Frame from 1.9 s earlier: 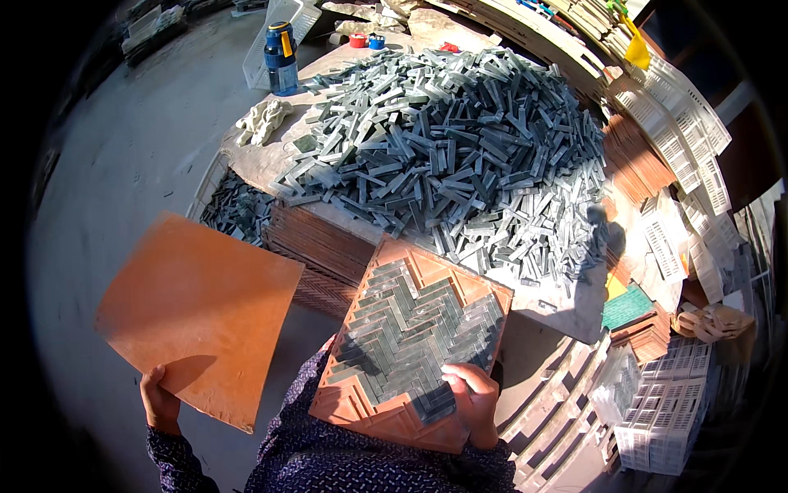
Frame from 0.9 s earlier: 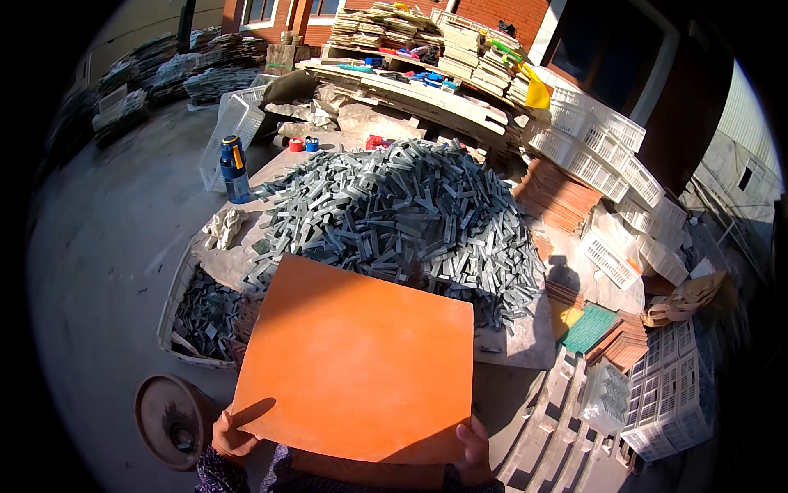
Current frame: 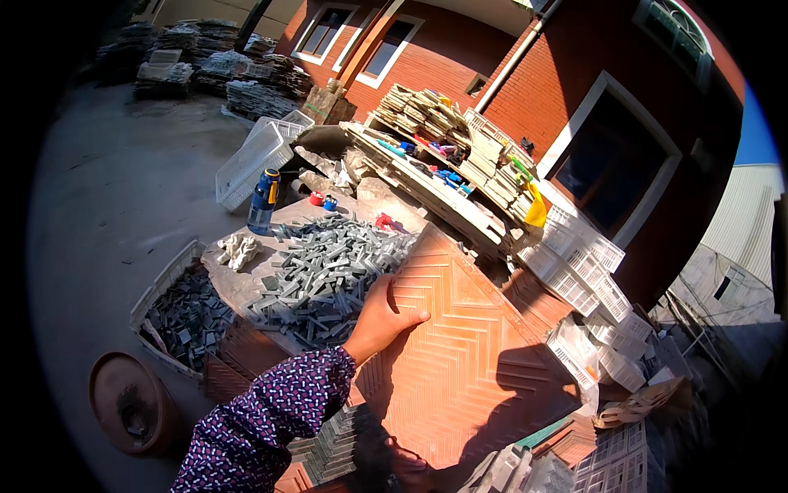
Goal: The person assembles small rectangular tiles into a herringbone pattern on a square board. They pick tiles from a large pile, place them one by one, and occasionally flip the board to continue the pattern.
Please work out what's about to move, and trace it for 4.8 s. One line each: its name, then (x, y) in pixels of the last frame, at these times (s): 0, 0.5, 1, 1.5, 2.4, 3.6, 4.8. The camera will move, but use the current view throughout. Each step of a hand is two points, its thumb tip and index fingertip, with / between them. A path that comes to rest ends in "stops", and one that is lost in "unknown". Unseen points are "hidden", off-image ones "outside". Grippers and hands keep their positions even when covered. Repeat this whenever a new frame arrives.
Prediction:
orange herringbone mold board: (462, 357) (466, 307) (421, 443) (352, 461) (343, 453) (344, 459) (337, 458)
left hand: (428, 313)/(405, 279) (442, 433)/(447, 365) (361, 461)/(369, 451) (295, 442)/(300, 444) (285, 436)/(283, 414) (300, 397)/(300, 378) (302, 413)/(301, 417)
right hand: (399, 448)/(389, 439) (442, 430)/(435, 415) outside/(479, 479) (411, 490)/(418, 471) (391, 482)/(401, 471) (398, 456)/(411, 443) (391, 469)/(383, 467)

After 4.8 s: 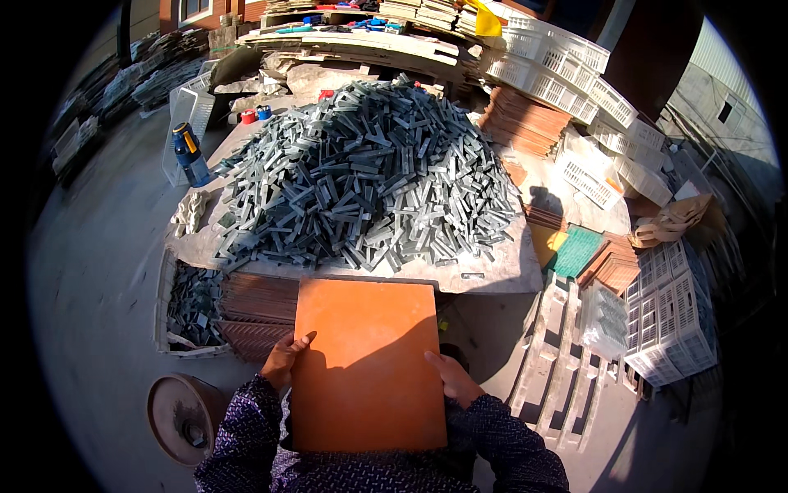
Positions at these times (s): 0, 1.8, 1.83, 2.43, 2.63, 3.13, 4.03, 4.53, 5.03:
orange herringbone mold board: hidden (363, 353) (362, 354) (366, 353) (366, 355) (377, 295) (375, 169) (400, 174) (422, 210)
left hand: (308, 335)/(314, 337) (303, 349)/(317, 337) (303, 351)/(318, 338) (318, 390)/(305, 355) (323, 412)/(301, 374) (242, 299)/(265, 236) (309, 205)/(320, 214) (321, 202)/(332, 210) (381, 256)/(376, 240)
right hand: (425, 354)/(417, 353) (430, 349)/(421, 334) (432, 349)/(422, 334) (428, 384)/(442, 356) (427, 406)/(441, 377) (533, 314)/(511, 255) (448, 219)/(444, 212) (467, 253)/(459, 239) (465, 314)/(458, 305)

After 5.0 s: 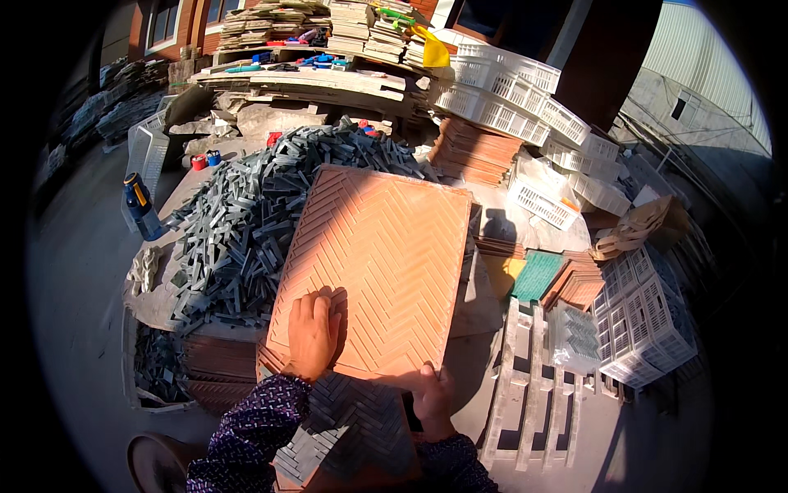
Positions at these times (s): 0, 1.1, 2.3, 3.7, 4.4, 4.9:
orange herringbone mold board: (372, 274) (446, 277) (448, 284) stops
small gray rectangular tile: hidden hidden (374, 426) (281, 362) (288, 366) hidden
left hand: (337, 317)/(330, 303) (253, 402)/(251, 395) (300, 439)/(304, 439) (261, 432)/(266, 432) (266, 430)/(269, 430) (285, 411)/(285, 395)
right hand: (427, 367)/(420, 357) (476, 345)/(464, 338) (384, 421)/(382, 419) (280, 357)/(273, 349) (290, 373)/(285, 358) (291, 340)/(289, 328)

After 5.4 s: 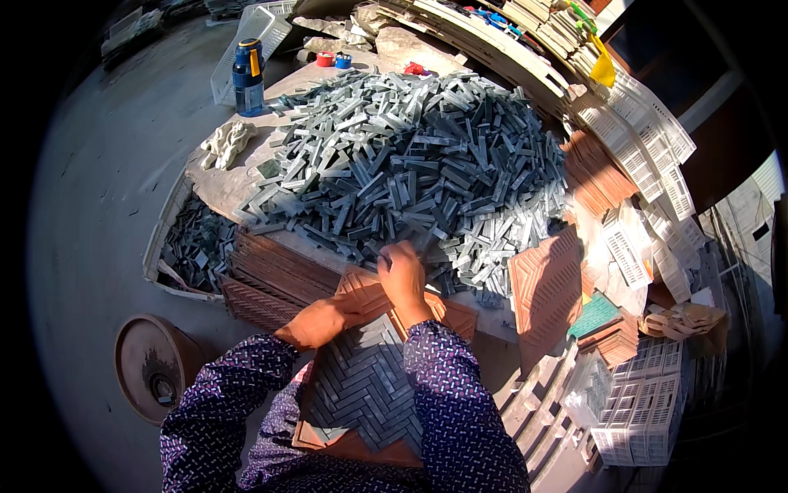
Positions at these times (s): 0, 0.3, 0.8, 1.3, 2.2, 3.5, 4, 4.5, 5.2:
small gray rectangular tile: (385, 258) (403, 272) (447, 325) (466, 342) (404, 326) (398, 326) hidden hidden hidden
small gray rectangular tile: hidden hidden hidden hidden hidden hidden (425, 276) (451, 263) (460, 323)
left hand: (345, 327)/(364, 318) (338, 322)/(354, 318) (329, 294)/(340, 281) (340, 312)/(344, 287) (365, 367)/(369, 327) (384, 349)/(391, 312) (390, 359)/(399, 316) (385, 379)/(397, 339) (371, 403)/(381, 361)
right hand: (380, 260)/(385, 255) (406, 284)/(413, 280) (444, 333)/(449, 330) (464, 353)/(464, 346) (397, 329)/(403, 320) (394, 328)/(399, 324) (416, 280)/(425, 271) (467, 267)/(468, 263) (473, 312)/(475, 311)

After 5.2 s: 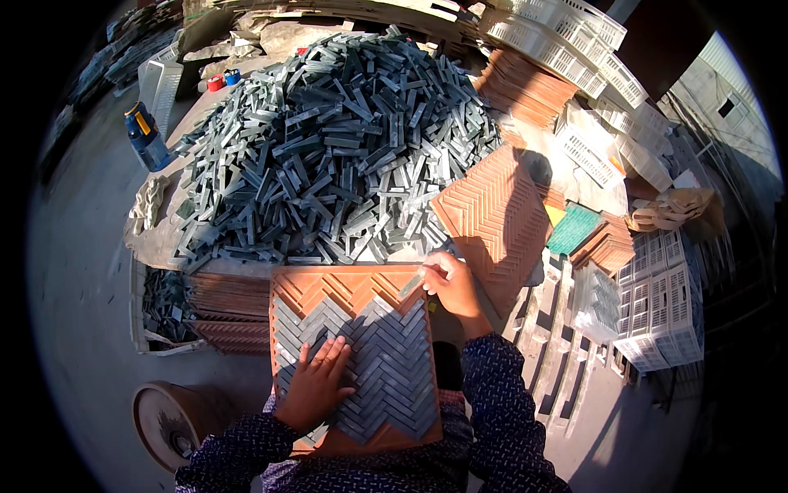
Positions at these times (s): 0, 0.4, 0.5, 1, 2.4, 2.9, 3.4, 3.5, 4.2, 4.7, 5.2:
small gray rectangular tile: (411, 286) (422, 290) (421, 294) (410, 305) (371, 328) (398, 266) (397, 429) (389, 437) (384, 433) hidden hidden
small gray rectangular tile: hidden hidden hidden hidden (309, 417) (271, 405) (275, 408) (276, 408) (281, 410) (299, 416) (333, 427)
left hand: (352, 394)/(346, 350) (354, 404)/(347, 358) (355, 406)/(346, 359) (351, 409)/(344, 364) (305, 425)/(306, 415) (263, 414)/(274, 411) (272, 414)/(282, 409) (273, 415)/(283, 409) (278, 416)/(286, 410) (292, 422)/(304, 419) (330, 440)/(333, 420)
right hand: (421, 270)/(423, 268) (433, 277)/(431, 273) (434, 282)/(433, 278) (425, 296)/(422, 294) (366, 330)/(370, 321) (411, 277)/(412, 272) (414, 426)/(413, 422) (403, 433)/(403, 429) (389, 433)/(393, 420) (387, 437)/(387, 432) (348, 431)/(342, 414)

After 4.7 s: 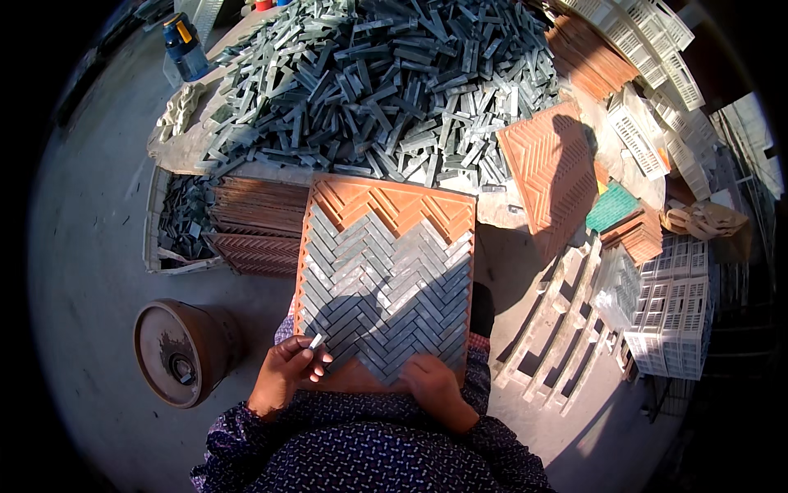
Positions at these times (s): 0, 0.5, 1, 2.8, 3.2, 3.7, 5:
small gray rectangular tile: (315, 343) (352, 359) (361, 360) hidden hidden hidden hidden
left hand: (308, 349)/(320, 347) (346, 373)/(352, 351) (334, 362)/(349, 345) (336, 388)/(344, 358) (335, 391)/(341, 357) (350, 375)/(349, 327) (400, 344)/(397, 290)
right hand: (404, 378)/(405, 371) (369, 364)/(365, 345) (380, 363)/(380, 347) (417, 330)/(426, 330) (460, 322)/(465, 323) (477, 309)/(479, 301) (421, 336)/(443, 294)

